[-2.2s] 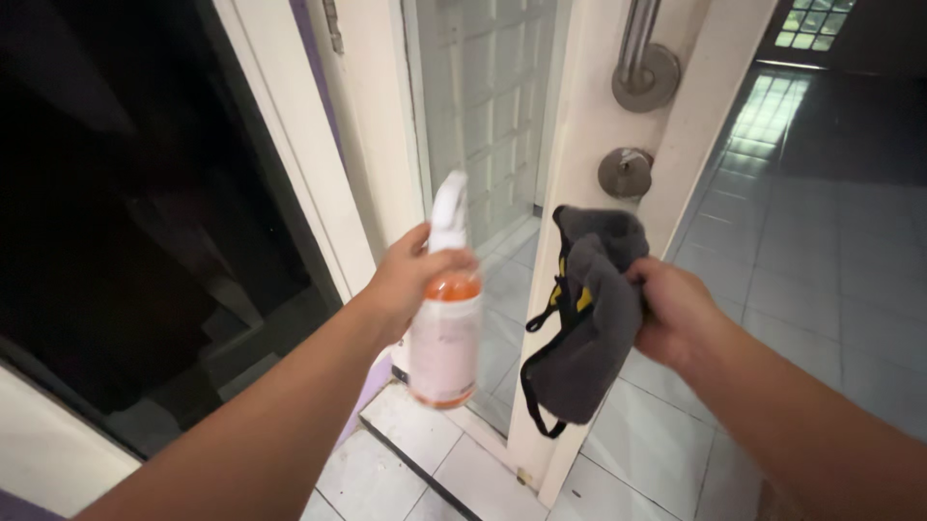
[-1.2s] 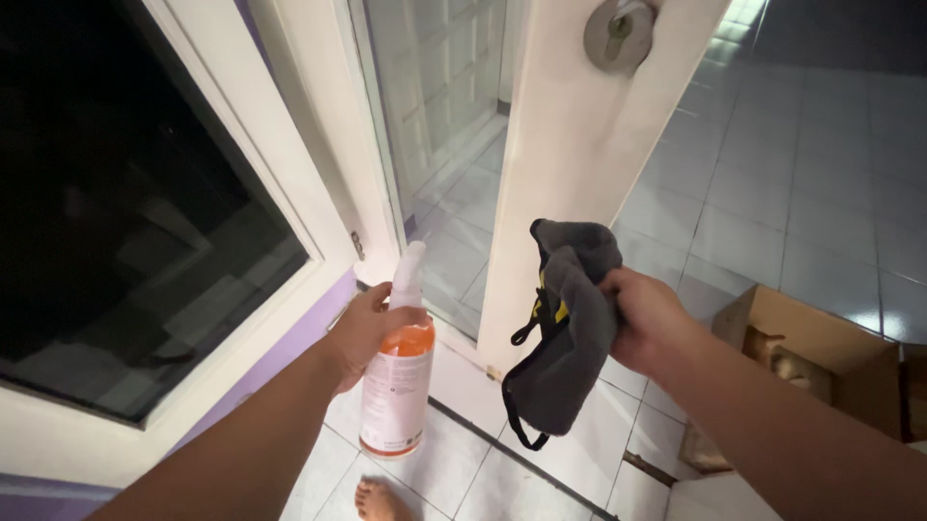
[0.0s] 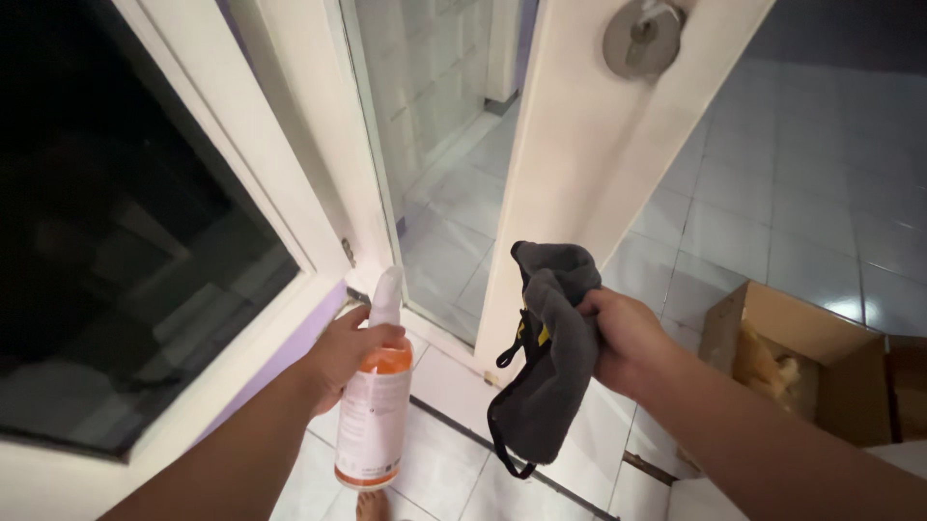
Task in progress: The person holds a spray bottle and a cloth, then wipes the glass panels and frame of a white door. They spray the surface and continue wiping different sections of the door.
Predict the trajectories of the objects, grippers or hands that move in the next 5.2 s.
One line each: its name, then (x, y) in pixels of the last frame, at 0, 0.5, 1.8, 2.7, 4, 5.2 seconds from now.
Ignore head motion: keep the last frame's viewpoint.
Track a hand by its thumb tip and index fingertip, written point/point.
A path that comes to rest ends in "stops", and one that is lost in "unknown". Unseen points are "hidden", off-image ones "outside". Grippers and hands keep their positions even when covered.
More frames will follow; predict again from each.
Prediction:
spray bottle of orange cleaner: (375, 395) (422, 294) (372, 189) (369, 173) (392, 168) (392, 183)
gray and yellow cloth: (549, 352) (583, 201) (551, 113) (548, 32) outside (541, 97)
left hand: (400, 331)/(396, 321) (451, 251)/(456, 229) (379, 131)/(378, 105) (369, 108)/(376, 90) (393, 113)/(397, 91) (395, 129)/(399, 102)
right hand: (578, 308)/(561, 300) (596, 214)/(604, 155) (522, 148)/(504, 78) (500, 79)/outside outside (505, 137)/(488, 64)

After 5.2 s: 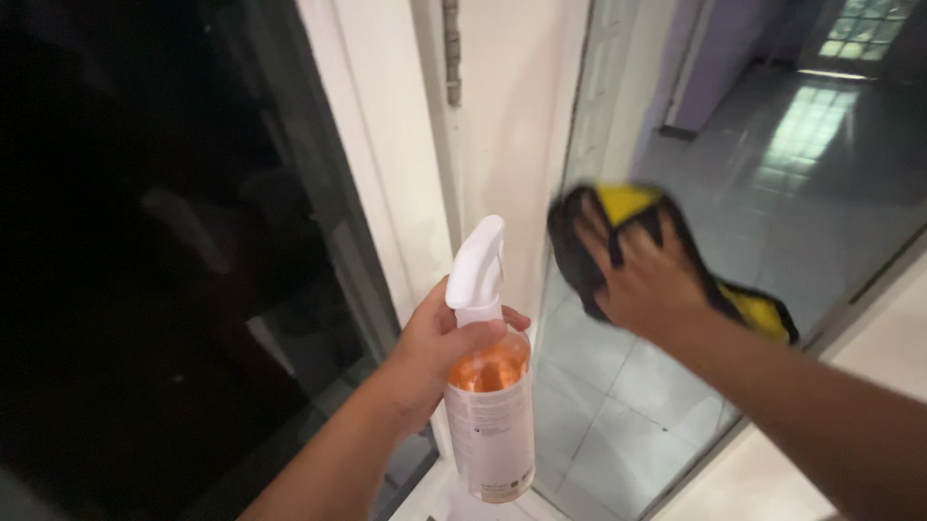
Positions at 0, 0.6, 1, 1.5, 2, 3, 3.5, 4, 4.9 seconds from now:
spray bottle of orange cleaner: (488, 382) (482, 385) (482, 397) (483, 391) (508, 408) (524, 417) (529, 421) (544, 411) (547, 436)
gray and yellow cloth: (645, 258) (659, 200) (663, 339) (669, 185) (630, 306) (684, 329) (673, 374) (692, 351) (641, 394)
left hand: (498, 326)/(497, 281) (491, 333)/(487, 289) (493, 349)/(490, 301) (491, 336)/(487, 291) (524, 360)/(511, 313) (535, 372)/(525, 326) (549, 382)/(535, 326) (561, 363)/(552, 310) (567, 393)/(564, 329)
right hand: (600, 294)/(583, 222) (609, 230)/(616, 156) (650, 374)/(622, 311) (608, 229)/(615, 141) (598, 343)/(586, 293) (668, 345)/(631, 301) (670, 401)/(644, 371) (689, 374)/(634, 323) (691, 351)/(651, 358)

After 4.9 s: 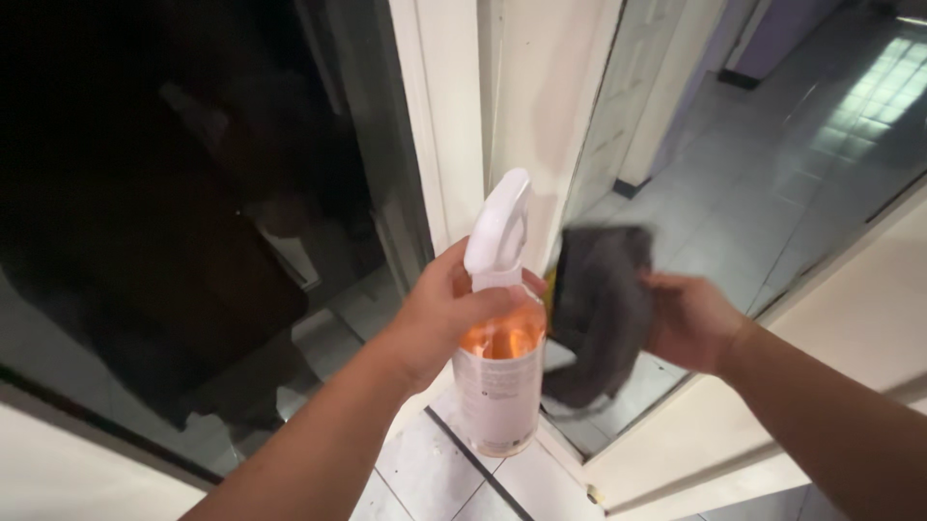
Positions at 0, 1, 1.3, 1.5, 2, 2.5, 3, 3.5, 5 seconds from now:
spray bottle of orange cleaner: (500, 339) (558, 367) (566, 341) (596, 331) (684, 366) (827, 456) (885, 464) (879, 456) (748, 396)
gray and yellow cloth: (597, 316) (606, 319) (559, 251) (561, 224) (638, 232) (640, 197) (621, 236) (624, 232) (532, 136)
left hand: (518, 296)/(520, 243) (583, 312)/(595, 290) (603, 302)/(592, 252) (645, 310)/(615, 215) (723, 350)/(704, 244) (685, 253)/(676, 153) (636, 294)/(711, 253) (643, 287)/(725, 274) (584, 174)/(583, 81)
right hand: (644, 274)/(608, 283) (603, 220)/(568, 236) (616, 220)/(565, 239) (680, 262)/(596, 209) (732, 281)/(699, 244) outside/(834, 288) outside/(912, 283) outside/(911, 277) (857, 294)/(758, 253)

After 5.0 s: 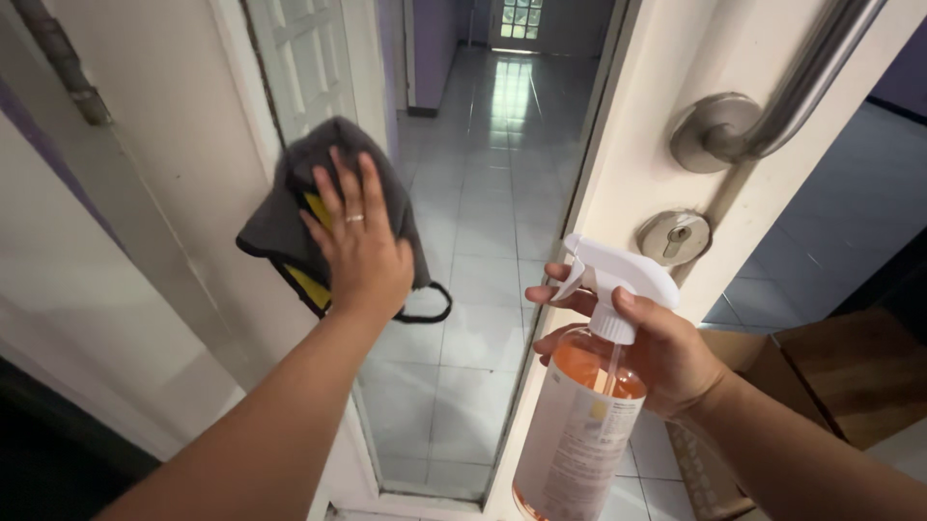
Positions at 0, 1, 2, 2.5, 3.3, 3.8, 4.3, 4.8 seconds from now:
spray bottle of orange cleaner: (587, 397) (568, 394) (553, 444) (554, 423) (588, 415) (598, 418) (614, 401) (608, 417)
gray and yellow cloth: (333, 220) (405, 279) (329, 302) (413, 352) (428, 367) (429, 366) (345, 291) (409, 246)
left hand: (397, 240)/(363, 160) (415, 328)/(472, 288) (396, 319)/(360, 257) (423, 395)/(470, 357) (441, 414)/(479, 346) (443, 426)/(479, 355) (391, 305)/(351, 242) (436, 283)/(443, 210)
right hand: (618, 289)/(551, 272) (600, 290)/(537, 271) (555, 362)/(515, 332) (535, 394)/(503, 331) (573, 392)/(517, 345) (584, 393)/(533, 347) (600, 373)/(553, 312) (599, 392)/(554, 334)

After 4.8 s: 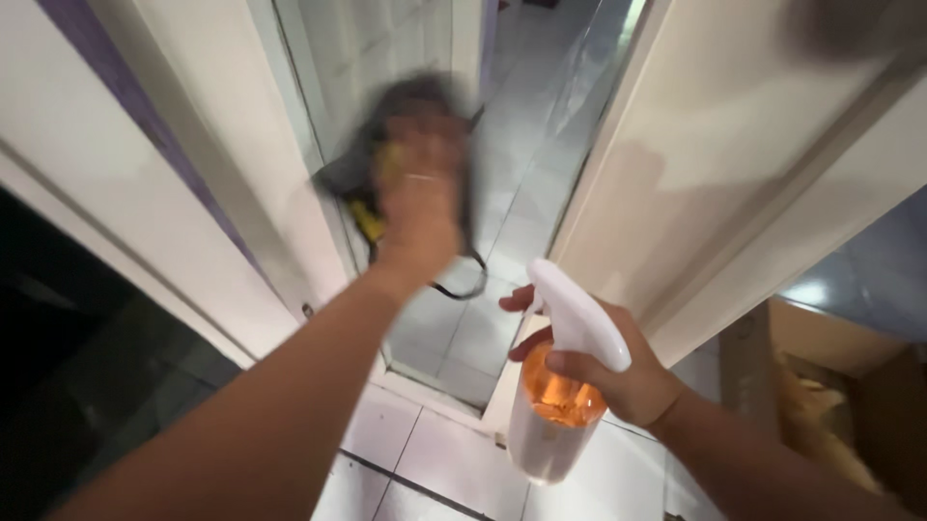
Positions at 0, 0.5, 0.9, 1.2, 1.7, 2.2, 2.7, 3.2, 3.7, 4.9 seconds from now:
spray bottle of orange cleaner: (561, 385) (562, 355) (566, 366) (574, 361) (576, 375) (529, 400) (517, 372) (518, 373) (526, 372) (527, 369)
gray and yellow cloth: (406, 171) (382, 221) (381, 204) (425, 214) (383, 214) (345, 235) (375, 282) (394, 295) (443, 251) (453, 290)
left hand: (431, 214)/(445, 135) (436, 227)/(401, 153) (412, 198)/(342, 137) (466, 232)/(428, 162) (429, 238)/(377, 162) (383, 236)/(297, 189) (414, 289)/(337, 242) (428, 297)/(364, 255) (464, 296)/(517, 256) (474, 335)/(515, 305)
right hand: (555, 358)/(528, 288) (566, 319)/(533, 249) (564, 326)/(532, 261) (578, 317)/(544, 258) (579, 330)/(543, 266) (524, 376)/(492, 317) (527, 341)/(500, 292) (522, 345)/(503, 285) (537, 335)/(524, 279) (547, 325)/(534, 273)

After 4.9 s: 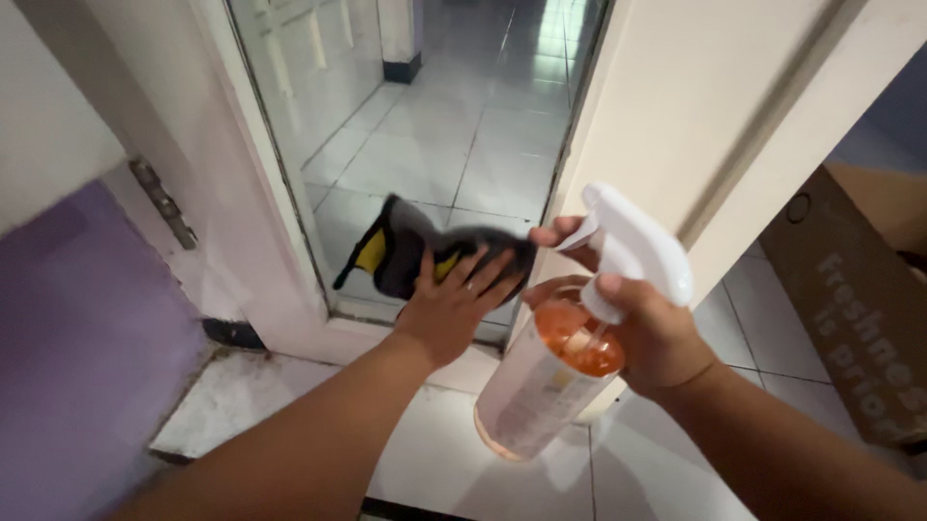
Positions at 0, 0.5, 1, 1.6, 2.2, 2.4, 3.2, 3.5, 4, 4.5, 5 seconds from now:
spray bottle of orange cleaner: (568, 339) (562, 347) (544, 360) (537, 374) (539, 376) (529, 376) (544, 380) (555, 382) (567, 372) (571, 345) (603, 212)
gray and yellow cloth: (442, 258) (408, 301) (309, 338) (418, 342) (324, 329) (452, 321) (441, 290) (347, 264) (421, 254) (429, 134) (416, 46)
left hand: (470, 310)/(516, 271) (415, 357)/(468, 335) (362, 339)/(340, 298) (434, 366)/(460, 326) (374, 335)/(359, 288) (468, 355)/(484, 286) (424, 246)/(377, 259) (343, 218)/(285, 224) (486, 302)/(472, 228) (507, 206)/(534, 112) (481, 147)/(533, 29)
right hand: (600, 278)/(564, 217) (587, 297)/(558, 233) (563, 315)/(538, 247) (549, 329)/(523, 270) (550, 334)/(524, 275) (545, 332)/(519, 268) (562, 334)/(538, 269) (570, 332)/(548, 265) (587, 322)/(567, 251) (607, 286)/(578, 208) (699, 97)/(639, 29)

